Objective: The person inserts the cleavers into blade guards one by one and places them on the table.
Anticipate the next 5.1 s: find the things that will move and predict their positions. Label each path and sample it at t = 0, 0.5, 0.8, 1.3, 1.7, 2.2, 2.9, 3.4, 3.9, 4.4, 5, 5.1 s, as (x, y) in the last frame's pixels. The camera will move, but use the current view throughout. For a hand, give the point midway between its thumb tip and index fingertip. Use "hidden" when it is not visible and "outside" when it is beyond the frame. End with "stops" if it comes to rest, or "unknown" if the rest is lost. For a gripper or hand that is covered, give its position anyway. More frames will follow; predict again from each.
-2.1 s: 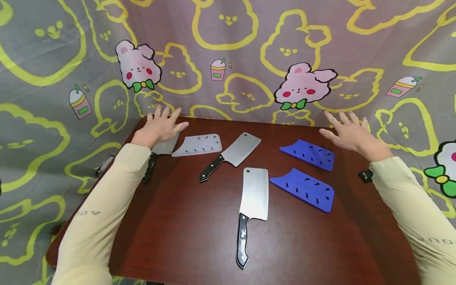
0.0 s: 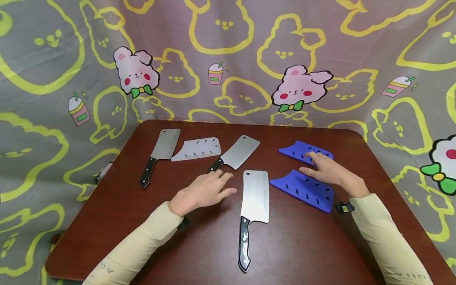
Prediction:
steel cleaver with black handle: (253, 211) (253, 211) (252, 211) (252, 211) (247, 207) (244, 202) (243, 185) (241, 173) (234, 157) (221, 146) (220, 139) (223, 139)
blue plastic blade guard: (306, 190) (306, 190) (305, 189) (308, 191) (309, 186) (309, 179) (310, 167) (317, 160) (316, 150) (317, 145) stops
left hand: (233, 184) (238, 213) (240, 231) (236, 234) (228, 228) (225, 220) (219, 191) (220, 173) (211, 158) (194, 151) stops
right hand: (303, 164) (305, 179) (307, 184) (312, 189) (315, 182) (316, 176) (315, 163) (318, 144) (329, 129) (337, 124) (343, 122) (343, 122)

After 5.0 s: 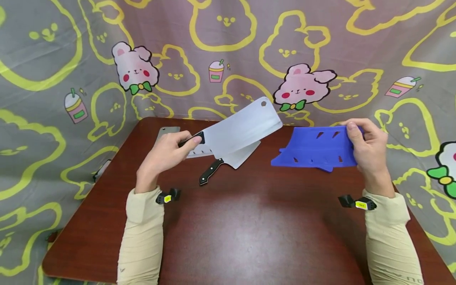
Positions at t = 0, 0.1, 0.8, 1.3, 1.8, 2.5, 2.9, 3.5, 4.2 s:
steel cleaver with black handle: (221, 139) (224, 139) (228, 141) (227, 141) (228, 143) (233, 154) (234, 163) (235, 168) (229, 164)
blue plastic blade guard: (319, 146) (320, 146) (320, 145) (320, 146) (319, 146) (324, 147) (327, 150) (315, 161) (310, 155)
left hand: (193, 147) (195, 147) (200, 149) (199, 148) (200, 150) (203, 160) (205, 168) (209, 172) (206, 165)
right hand: (347, 123) (347, 123) (347, 123) (348, 123) (346, 122) (351, 122) (352, 123) (337, 131) (332, 129)

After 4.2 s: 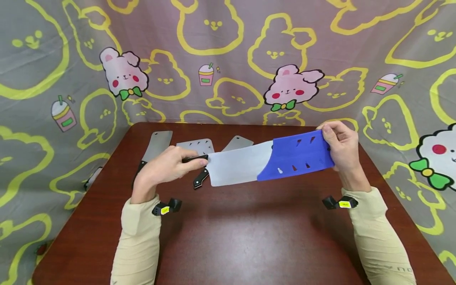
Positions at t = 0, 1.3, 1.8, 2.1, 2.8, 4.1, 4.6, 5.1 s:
steel cleaver with black handle: (221, 166) (234, 169) (242, 169) (246, 170) (252, 180) (259, 194) stops
blue plastic blade guard: (300, 154) (289, 160) (273, 168) (277, 168) (278, 180) (283, 194) stops
left hand: (198, 168) (214, 169) (225, 172) (231, 173) (238, 186) (242, 196) (239, 189) (228, 176)
right hand: (320, 128) (306, 134) (292, 142) (294, 144) (288, 160) (291, 177) (296, 168) (294, 158)

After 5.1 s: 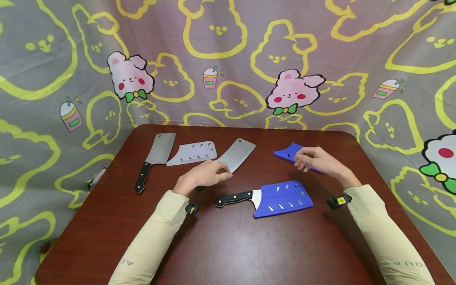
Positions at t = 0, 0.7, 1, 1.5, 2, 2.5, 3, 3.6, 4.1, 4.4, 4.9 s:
steel cleaver with black handle: (228, 160) (228, 160) (228, 160) (228, 160) (225, 161) (225, 161) (225, 162) (226, 158) (229, 153) (233, 151) (229, 147)
blue plastic blade guard: (296, 154) (296, 154) (296, 154) (296, 154) (302, 157) (302, 157) (302, 157) (301, 155) (307, 147) (309, 145) (312, 142)
left hand: (230, 177) (216, 165) (213, 166) (213, 168) (212, 170) (210, 173) (210, 174) (211, 164) (217, 159) (218, 158) (216, 154)
right hand: (295, 160) (302, 154) (306, 153) (308, 154) (310, 157) (312, 158) (313, 157) (315, 153) (319, 138) (322, 132) (332, 125)

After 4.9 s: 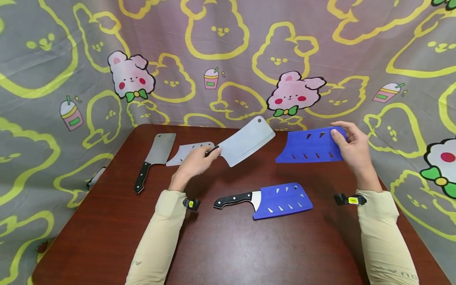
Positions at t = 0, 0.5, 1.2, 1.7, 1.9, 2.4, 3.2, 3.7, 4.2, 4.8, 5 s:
steel cleaver with black handle: (232, 149) (230, 149) (227, 148) (229, 149) (228, 149) (233, 152) (239, 174) (238, 174) (234, 172) (239, 170) (237, 170)
blue plastic blade guard: (313, 145) (318, 143) (312, 147) (314, 145) (314, 145) (322, 145) (317, 157) (317, 156) (311, 156) (300, 156) (297, 156)
left hand: (217, 155) (211, 157) (208, 155) (207, 155) (207, 156) (210, 161) (225, 176) (219, 175) (218, 172) stops
right hand: (333, 127) (341, 123) (339, 124) (343, 122) (342, 122) (352, 121) (342, 126) (340, 125) (336, 125) (325, 127) (322, 128)

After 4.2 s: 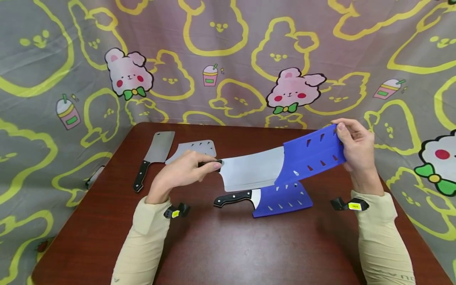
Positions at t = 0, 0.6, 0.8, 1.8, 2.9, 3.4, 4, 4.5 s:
steel cleaver with black handle: (234, 171) (239, 169) (237, 169) (234, 169) (245, 170) (242, 169) (247, 167) (246, 163)
blue plastic blade guard: (311, 154) (300, 154) (297, 154) (295, 155) (277, 166) (271, 166) (276, 162) (269, 164)
left hand: (217, 171) (223, 170) (220, 170) (221, 170) (231, 170) (233, 170) (229, 173) (223, 167)
right hand: (337, 123) (325, 125) (322, 125) (319, 128) (301, 137) (289, 139) (292, 139) (284, 149)

